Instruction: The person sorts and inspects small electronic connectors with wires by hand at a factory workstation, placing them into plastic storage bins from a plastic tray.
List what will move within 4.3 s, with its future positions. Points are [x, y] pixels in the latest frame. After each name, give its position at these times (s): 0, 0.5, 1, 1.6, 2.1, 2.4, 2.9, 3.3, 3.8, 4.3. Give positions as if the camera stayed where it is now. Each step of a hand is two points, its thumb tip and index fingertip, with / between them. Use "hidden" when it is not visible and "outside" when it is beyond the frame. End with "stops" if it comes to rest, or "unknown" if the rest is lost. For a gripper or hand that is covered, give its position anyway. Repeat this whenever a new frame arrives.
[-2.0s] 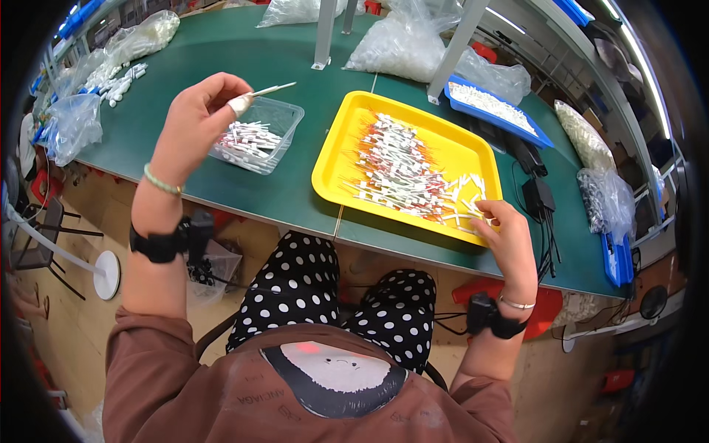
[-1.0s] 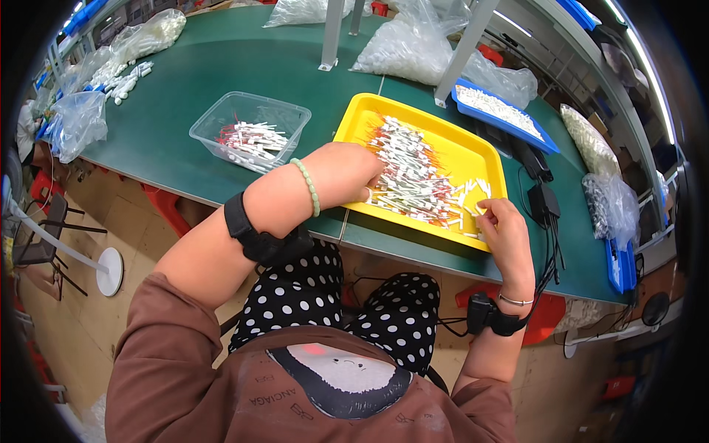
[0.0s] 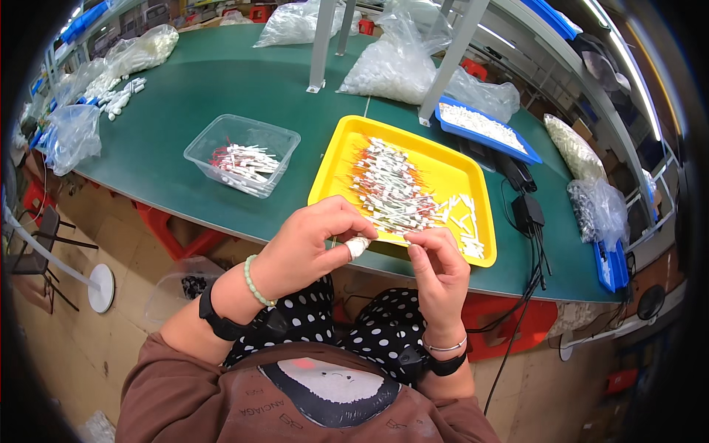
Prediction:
thin wire with white connector: [379, 236] [375, 248] [333, 199] hidden hidden hidden hidden hidden hidden hidden
thin wire with white connector: hidden hidden hidden hidden hidden [372, 185] [379, 214] [376, 219] [383, 227] [378, 232]
small white sleeve tube: [407, 240] [386, 252] [346, 201] hidden hidden hidden hidden hidden hidden hidden
small white sleeve tube: hidden hidden hidden [456, 226] [473, 214] [451, 218] [391, 229] [389, 232] [390, 236] [389, 239]
left hand: [362, 247]/[370, 238] [363, 252]/[375, 237] [320, 201]/[325, 188] [337, 205]/[344, 197] [350, 196]/[356, 188] [358, 168]/[365, 167] [362, 197]/[361, 195] [364, 208]/[350, 202] [369, 220]/[381, 218] [364, 228]/[375, 228]
right hand: [409, 247]/[407, 238] [394, 258]/[393, 247] [424, 239]/[433, 220] [462, 234]/[463, 230] [475, 217]/[477, 215] [440, 227]/[441, 215] [391, 239]/[395, 227] [390, 244]/[396, 233] [394, 245]/[397, 231] [395, 246]/[408, 230]

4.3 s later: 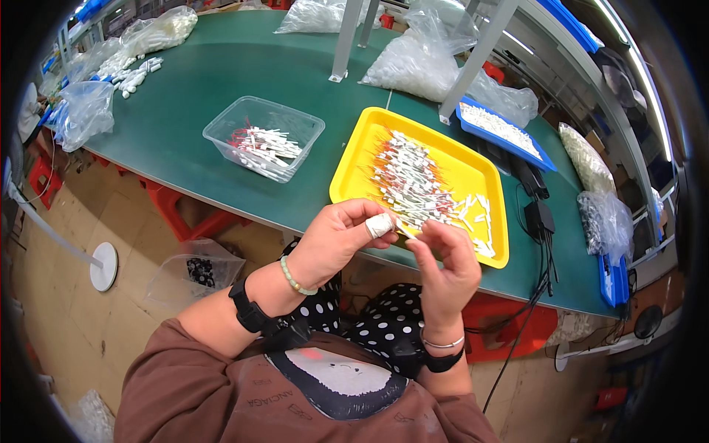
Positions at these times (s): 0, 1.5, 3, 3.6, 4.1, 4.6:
thin wire with white connector: hidden hidden hidden hidden [389, 180] [410, 172]
small white sleeve tube: hidden [479, 225] [314, 133] hidden hidden hidden
small white sleeve tube: hidden hidden hidden [467, 236] [483, 214] [443, 198]
left hand: [385, 220]/[394, 220] [360, 208]/[366, 202] [280, 135]/[291, 127] [376, 221]/[382, 218] [382, 180]/[387, 173] [407, 171]/[414, 165]
right hand: [413, 239]/[428, 225] [480, 230]/[481, 224] [481, 230]/[487, 217] [474, 240]/[478, 235] [486, 222]/[486, 214] [442, 212]/[446, 194]

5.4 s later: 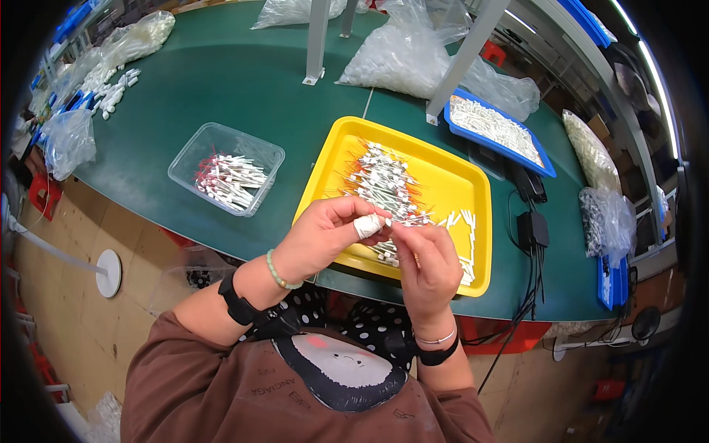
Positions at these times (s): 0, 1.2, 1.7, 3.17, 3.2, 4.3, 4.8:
thin wire with white connector: hidden hidden [361, 213] [390, 238] [391, 240] hidden hidden
small white sleeve tube: hidden [452, 263] [449, 254] [398, 243] [397, 243] hidden hidden
left hand: [375, 221]/[388, 217] [351, 231]/[365, 226] [336, 214]/[350, 207] [375, 240]/[383, 241] [375, 241]/[383, 241] [241, 155]/[252, 143] [337, 220]/[344, 213]
right hand: [398, 236]/[398, 223] [456, 268]/[458, 258] [456, 256]/[458, 251] [398, 253]/[404, 239] [396, 254]/[406, 237] [458, 246]/[458, 242] [466, 239]/[468, 233]

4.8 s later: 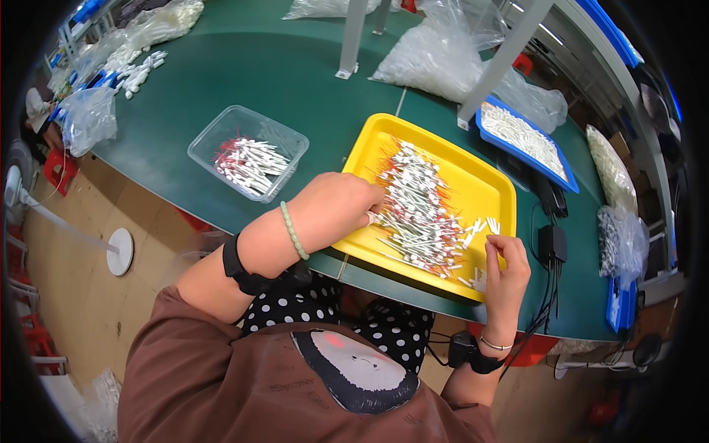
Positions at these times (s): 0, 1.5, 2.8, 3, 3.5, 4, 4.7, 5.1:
thin wire with white connector: hidden [399, 234] [389, 234] [278, 146] hidden hidden hidden hidden
thin wire with white connector: hidden hidden hidden hidden hidden hidden [386, 206] [404, 221]
small white sleeve tube: [487, 240] [431, 247] [405, 242] [292, 149] hidden hidden hidden hidden
small white sleeve tube: hidden hidden hidden hidden hidden [467, 274] [465, 238] [434, 238]
left hand: [363, 216]/[371, 210] [382, 235]/[386, 227] [363, 230]/[375, 224] [251, 147]/[262, 143] [367, 232]/[377, 223] [377, 241]/[386, 235] [370, 206]/[377, 198] [384, 224]/[391, 213]
right hand: [489, 246]/[491, 241] [434, 257]/[433, 241] [421, 254]/[426, 240] [485, 249]/[495, 231] [468, 270]/[475, 254] [472, 280]/[478, 265] [468, 248]/[469, 237] [436, 248]/[436, 233]

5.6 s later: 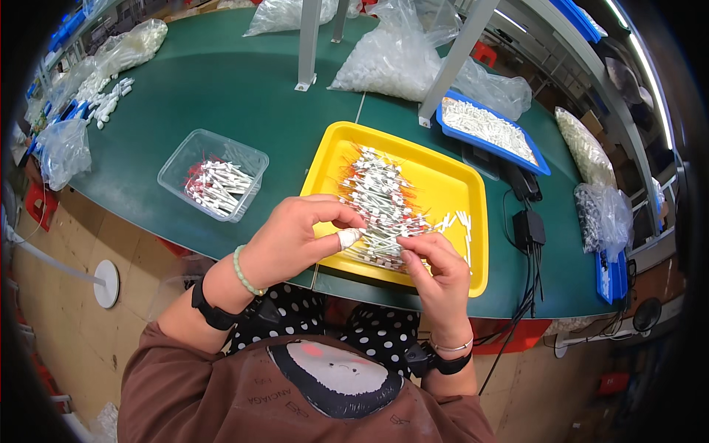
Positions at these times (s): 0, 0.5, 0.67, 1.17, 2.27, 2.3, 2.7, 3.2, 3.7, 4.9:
thin wire with white connector: hidden hidden hidden hidden hidden hidden hidden [341, 225] [383, 235] [382, 247]
small white sleeve tube: [400, 243] [387, 245] [383, 245] hidden hidden hidden hidden hidden hidden hidden
small white sleeve tube: hidden hidden hidden hidden hidden hidden hidden [453, 253] [413, 244] [393, 245]
left hand: [353, 239]/[358, 228] [361, 245]/[371, 233] [359, 249]/[368, 239] [197, 161]/[202, 152] [344, 236]/[344, 231] [346, 236]/[346, 231] [343, 235]/[343, 227] [320, 225]/[327, 216] [361, 240]/[371, 232] [362, 249]/[369, 234]
right hand: [404, 255]/[400, 241] [392, 252]/[398, 238] [383, 253]/[387, 244] [453, 244]/[460, 221] [457, 268]/[459, 258] [458, 267]/[460, 259] [456, 264]/[457, 254] [461, 257]/[464, 251] [414, 252]/[413, 239] [395, 247]/[399, 235]

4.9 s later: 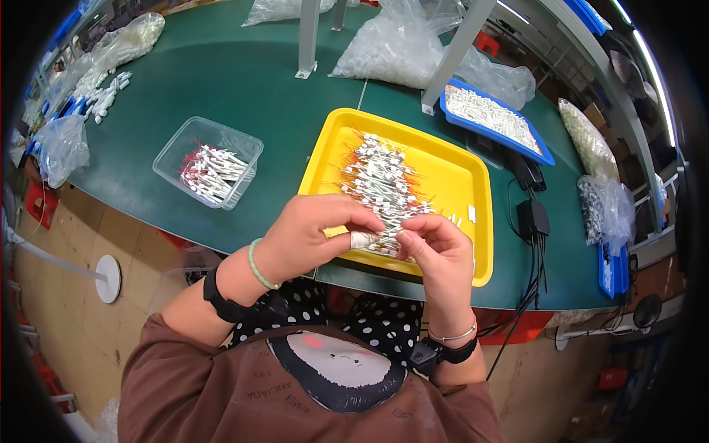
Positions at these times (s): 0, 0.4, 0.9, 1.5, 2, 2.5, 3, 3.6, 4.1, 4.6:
thin wire with white connector: hidden hidden hidden hidden hidden hidden [347, 220] [374, 211] [387, 216] [391, 230]
small white sleeve tube: hidden hidden hidden hidden hidden [456, 252] [411, 228] [426, 223] [414, 234] [400, 238]
left hand: [366, 238]/[374, 222] [370, 239]/[377, 220] [207, 167]/[212, 156] [345, 229]/[355, 224] [350, 230]/[355, 225] [326, 220]/[339, 213] [345, 216]/[342, 214] [362, 212]/[372, 204] [371, 215]/[381, 210] [379, 228]/[388, 219]
right hand: [399, 236]/[404, 224] [391, 236]/[398, 227] [453, 254]/[457, 235] [453, 251]/[457, 246] [463, 252]/[467, 246] [461, 255]/[465, 250] [412, 240]/[412, 223] [425, 233]/[427, 217] [414, 246]/[413, 229] [404, 247]/[406, 234]

